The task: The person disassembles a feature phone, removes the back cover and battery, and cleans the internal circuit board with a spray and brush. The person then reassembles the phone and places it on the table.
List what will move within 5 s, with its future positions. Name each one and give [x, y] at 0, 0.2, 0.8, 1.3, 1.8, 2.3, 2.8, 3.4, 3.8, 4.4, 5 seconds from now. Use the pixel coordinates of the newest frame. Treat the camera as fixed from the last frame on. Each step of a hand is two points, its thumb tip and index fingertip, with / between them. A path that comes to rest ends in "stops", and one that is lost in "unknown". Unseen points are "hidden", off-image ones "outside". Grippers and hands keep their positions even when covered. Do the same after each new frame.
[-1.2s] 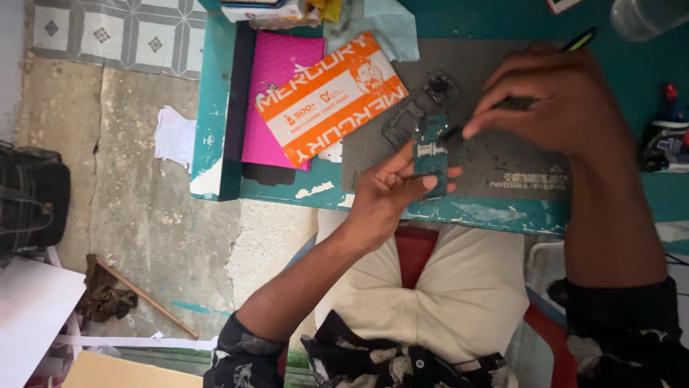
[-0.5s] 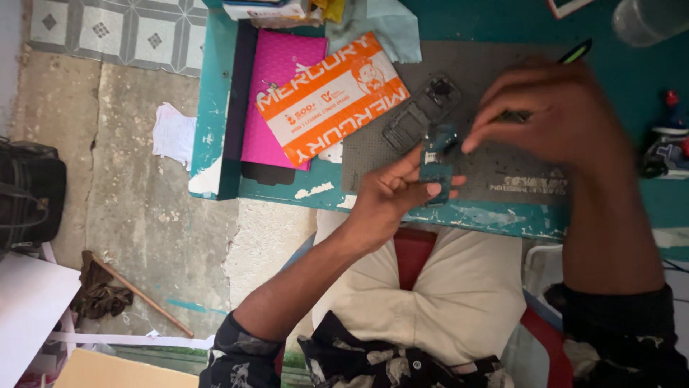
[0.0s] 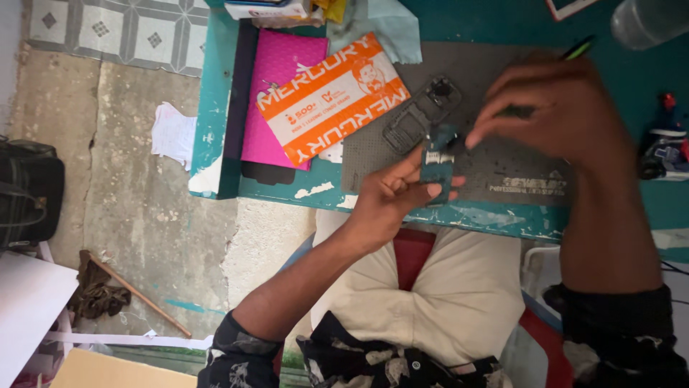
green phone circuit board: [437, 164] [437, 164] [442, 165] [443, 166] [433, 155] [427, 152] stops
black and green toothbrush: [522, 105] [562, 77] [524, 97] [543, 86] [533, 108] [492, 116] [499, 105] [484, 112] [492, 107] [505, 112] [506, 115]
left hand: [437, 189]/[444, 140] [434, 188]/[437, 139] [437, 191]/[441, 141] [439, 190]/[441, 142] [416, 159]/[433, 135] [406, 152]/[428, 125] [402, 149]/[428, 127] [400, 146]/[431, 128] [397, 144]/[432, 128] [408, 152]/[430, 126] [408, 154]/[427, 125]
right hand: [481, 122]/[494, 112] [498, 85]/[524, 75] [459, 130]/[482, 107] [464, 114]/[486, 97] [480, 146]/[492, 125] [441, 158]/[448, 137] [446, 150]/[452, 134] [436, 156]/[437, 146] [441, 160]/[437, 151] [451, 159]/[456, 143] [454, 162]/[459, 139]

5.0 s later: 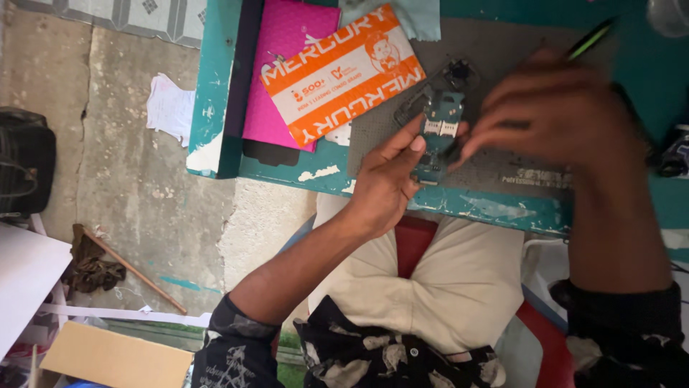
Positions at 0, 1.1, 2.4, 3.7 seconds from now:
black and green toothbrush: [530, 103] [585, 59] [548, 77] [557, 80]
right hand: [469, 152]/[476, 127] [524, 79]/[539, 70] [467, 110]/[493, 88] [464, 104]/[494, 92]

